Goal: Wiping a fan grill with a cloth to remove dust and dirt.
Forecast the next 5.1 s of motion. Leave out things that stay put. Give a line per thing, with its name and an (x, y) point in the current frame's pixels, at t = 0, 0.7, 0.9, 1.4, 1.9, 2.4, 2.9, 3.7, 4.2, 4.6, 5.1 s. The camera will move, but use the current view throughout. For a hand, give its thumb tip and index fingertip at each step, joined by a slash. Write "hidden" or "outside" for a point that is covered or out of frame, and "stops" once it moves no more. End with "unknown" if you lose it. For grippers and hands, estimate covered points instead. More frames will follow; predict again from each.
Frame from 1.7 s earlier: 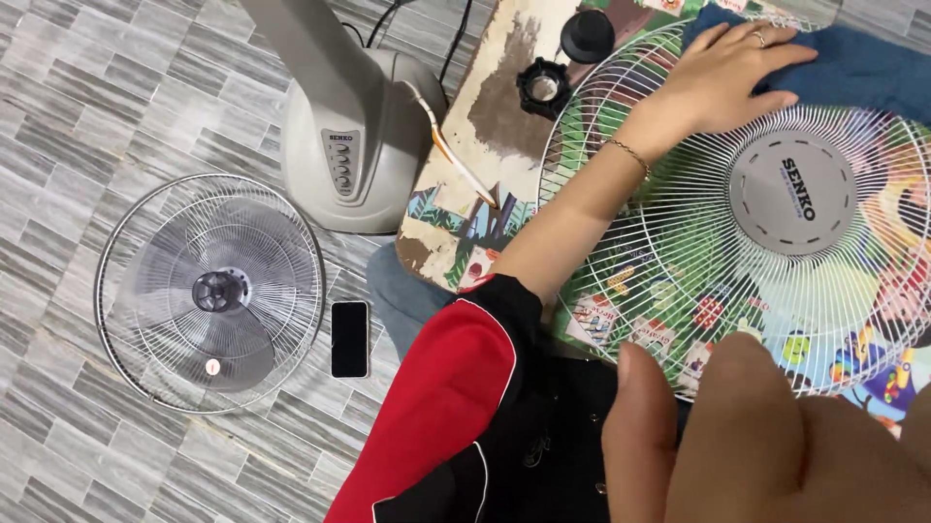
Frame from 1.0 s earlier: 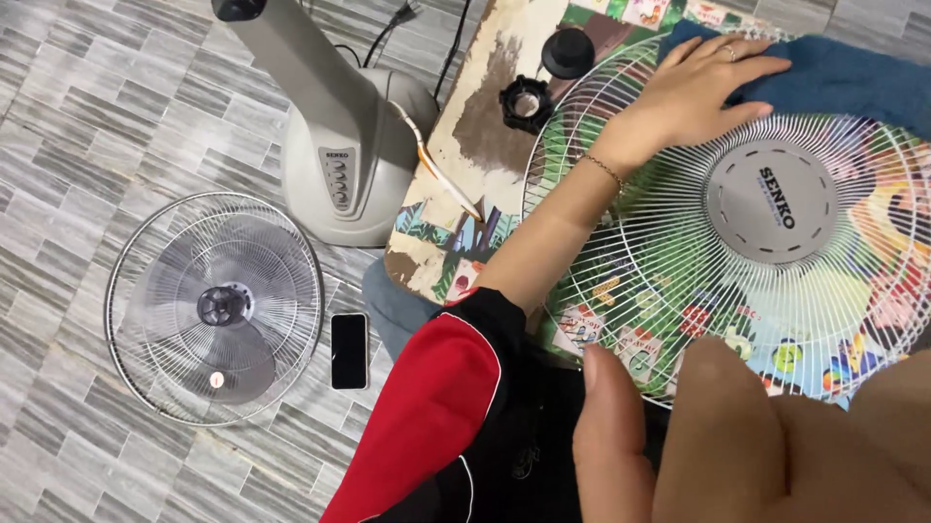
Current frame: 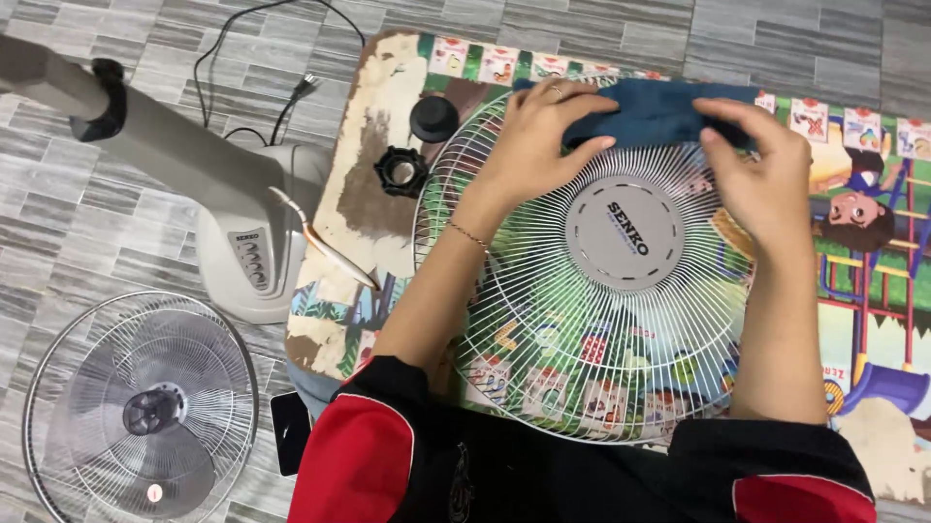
blue cloth: (655, 112) (666, 119) (667, 120) (673, 120) (663, 126) (659, 127) (661, 128) (716, 131) (743, 199) (719, 214) (726, 243)
left hand: (605, 144)/(611, 108) (609, 147)/(622, 123) (609, 146)/(620, 125) (610, 153)/(619, 128) (606, 152)/(615, 132) (604, 153)/(614, 133) (602, 153)/(612, 134) (654, 155)/(663, 124) (718, 213)/(741, 141) (691, 245)/(690, 192) (693, 271)/(741, 183)
right hand: (714, 140)/(704, 105) (756, 169)/(750, 121) (756, 170)/(759, 135) (782, 133)/(783, 111) (752, 172)/(758, 138) (714, 164)/(731, 128) (739, 160)/(739, 129) (782, 136)/(788, 102) (790, 202)/(812, 169) (741, 248)/(780, 165) (714, 253)/(783, 219)

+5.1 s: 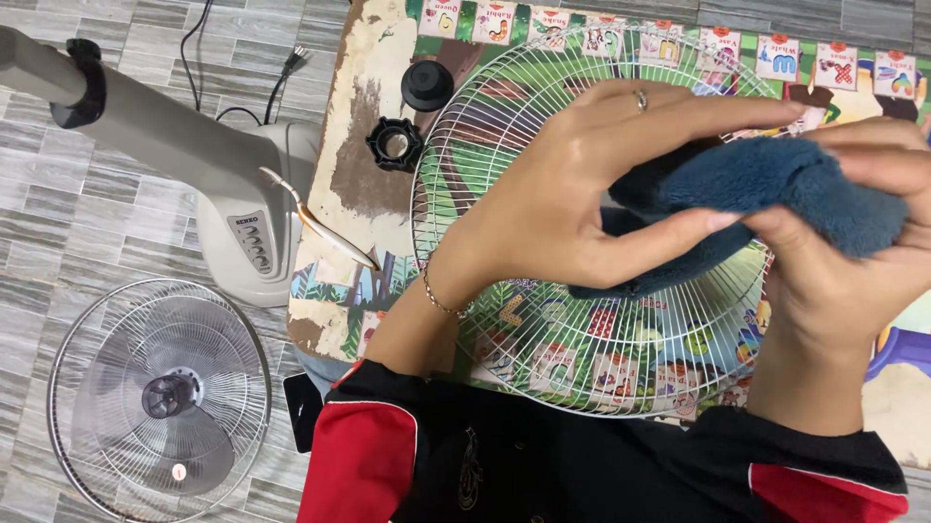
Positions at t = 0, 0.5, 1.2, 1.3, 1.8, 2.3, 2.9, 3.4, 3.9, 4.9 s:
blue cloth: (756, 196) (734, 198) (679, 205) (676, 210) (696, 235) (729, 213) (825, 147) (742, 137) (740, 145) (826, 190)
white wire fan grill with SENKO badge: (626, 215) (626, 215) (626, 215) (626, 215) (626, 215) (626, 215) (626, 215) (658, 191) (658, 191) (668, 205)
left hand: (716, 232)/(777, 123) (750, 173)/(749, 128) (705, 116)/(717, 130) (728, 140)/(747, 130) (765, 182)/(794, 159) (728, 116)/(750, 72) (664, 172)/(673, 78) (624, 258)/(653, 111) (628, 257)/(650, 110) (587, 264)/(643, 97)
right hand: (742, 206)/(827, 162) (768, 164)/(807, 162) (787, 200)/(748, 128) (842, 165)/(794, 89) (785, 206)/(742, 157) (784, 180)/(742, 88) (821, 153)/(828, 93) (739, 153)/(731, 106) (731, 149)/(726, 113) (761, 198)/(756, 156)

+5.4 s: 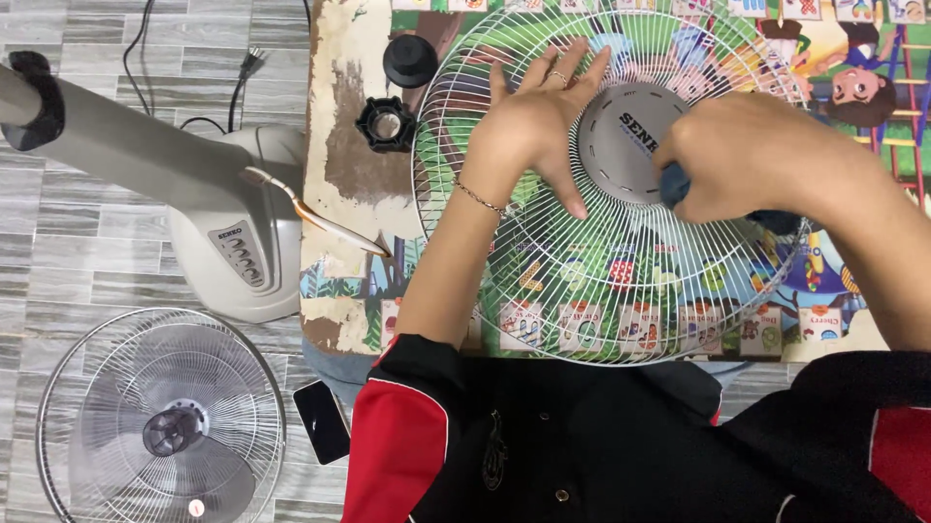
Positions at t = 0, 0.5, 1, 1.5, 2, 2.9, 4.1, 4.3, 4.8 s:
blue cloth: (713, 196) (651, 151) (745, 138) (664, 203) (708, 109) (660, 142) (673, 118) (756, 178) (622, 142)
white wire fan grill with SENKO badge: (637, 144) (639, 146) (638, 142) (626, 147) (624, 145) (626, 165) (674, 135) (675, 134) (624, 134)
left hand: (572, 220)/(603, 53) (535, 180)/(574, 9) (536, 178)/(569, 6) (535, 180)/(566, 8) (542, 179)/(555, 1) (514, 169)/(561, 49) (532, 162)/outside (518, 157)/(580, 1) (487, 175)/(537, 4)
right hand: (700, 206)/(676, 168) (594, 142)/(579, 108) (693, 89)/(699, 51) (621, 195)/(607, 174) (665, 53)/(677, 20) (582, 103)/(586, 54) (635, 29)/(632, 26) (666, 118)/(686, 119) (530, 117)/(524, 89)

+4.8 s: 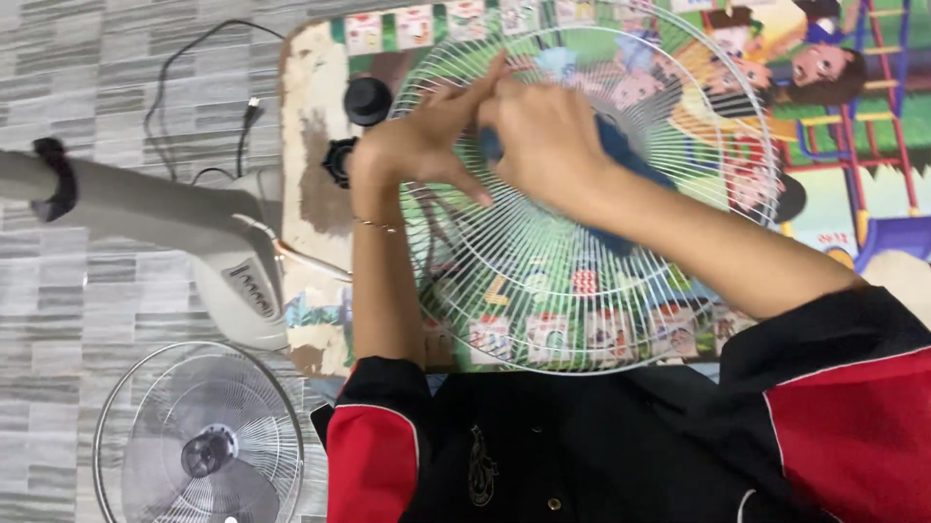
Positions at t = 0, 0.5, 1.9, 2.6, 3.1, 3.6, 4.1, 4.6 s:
blue cloth: (596, 167) (684, 178) (639, 140) (665, 149) (677, 169) (657, 89) (602, 99) (573, 125)
white wire fan grill with SENKO badge: (582, 167) (569, 154) (574, 141) (578, 142) (573, 146) (573, 144) (584, 140) (592, 146)
left hand: (477, 211)/(499, 54) (482, 205)/(493, 52) (489, 196)/(499, 48) (490, 199)/(502, 51) (486, 203)/(499, 53) (486, 199)/(501, 54) (439, 71)/(437, 29) (431, 53)/(432, 29)
right hand: (506, 155)/(496, 132) (635, 117)/(654, 93) (616, 141)/(620, 111) (638, 142)/(645, 119) (624, 173)/(626, 152) (546, 65)/(550, 37) (483, 85)/(476, 50) (447, 159)/(444, 132)

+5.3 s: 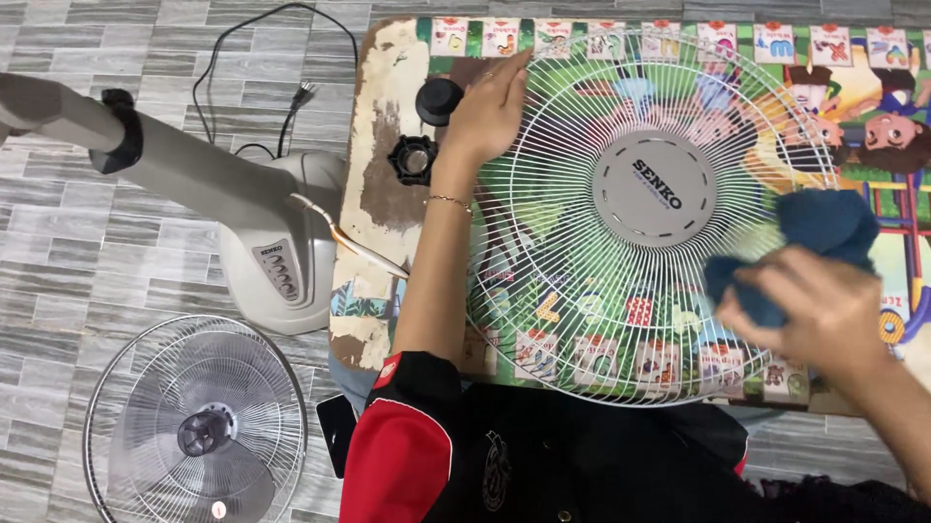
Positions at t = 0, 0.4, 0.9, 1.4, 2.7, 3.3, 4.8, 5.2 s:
blue cloth: (807, 247) (858, 145) (772, 130) (809, 120) (804, 230) (811, 134) (782, 123) (730, 125)
right hand: (730, 282)/(755, 272) (763, 98)/(791, 92) (633, 125)/(652, 113) (674, 58)/(704, 42) (740, 267)/(753, 258) (681, 79)/(702, 69) (646, 56)/(669, 42) (587, 81)/(599, 63)

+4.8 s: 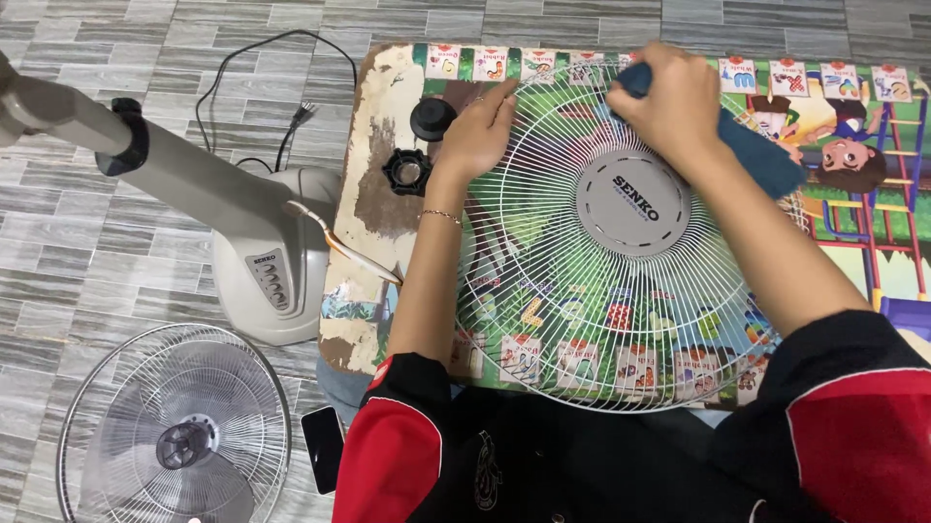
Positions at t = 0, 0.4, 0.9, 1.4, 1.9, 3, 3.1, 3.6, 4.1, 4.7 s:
blue cloth: (742, 145) (697, 145) (647, 202) (707, 273) (786, 186) (683, 103) (650, 109) (747, 98) (823, 235) (724, 335)
right hand: (622, 84)/(641, 73) (569, 104)/(580, 88) (520, 239)/(524, 224) (627, 340)/(629, 314) (761, 182)/(781, 169) (560, 77)/(568, 57) (530, 96)/(539, 74) (664, 52)/(683, 37) (811, 219)/(833, 218) (600, 350)/(611, 334)

